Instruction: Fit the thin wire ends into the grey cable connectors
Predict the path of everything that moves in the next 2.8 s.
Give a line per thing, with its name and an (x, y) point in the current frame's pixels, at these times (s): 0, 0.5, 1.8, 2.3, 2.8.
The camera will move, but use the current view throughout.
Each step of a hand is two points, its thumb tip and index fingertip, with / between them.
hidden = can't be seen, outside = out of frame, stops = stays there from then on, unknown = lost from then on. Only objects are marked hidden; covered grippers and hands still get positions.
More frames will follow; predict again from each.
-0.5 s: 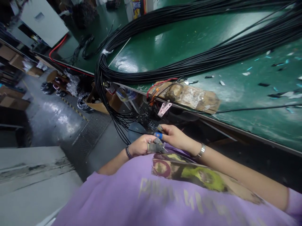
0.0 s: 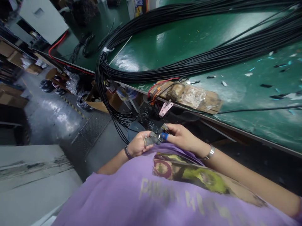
left hand: (159, 139)/(154, 142) (170, 152)/(159, 149) (159, 139)/(152, 143) (155, 136)/(151, 137) (156, 137)/(155, 135)
right hand: (159, 135)/(164, 137) (162, 136)/(167, 138) (158, 138)/(158, 139) (162, 128)/(161, 127) (158, 130)/(163, 133)

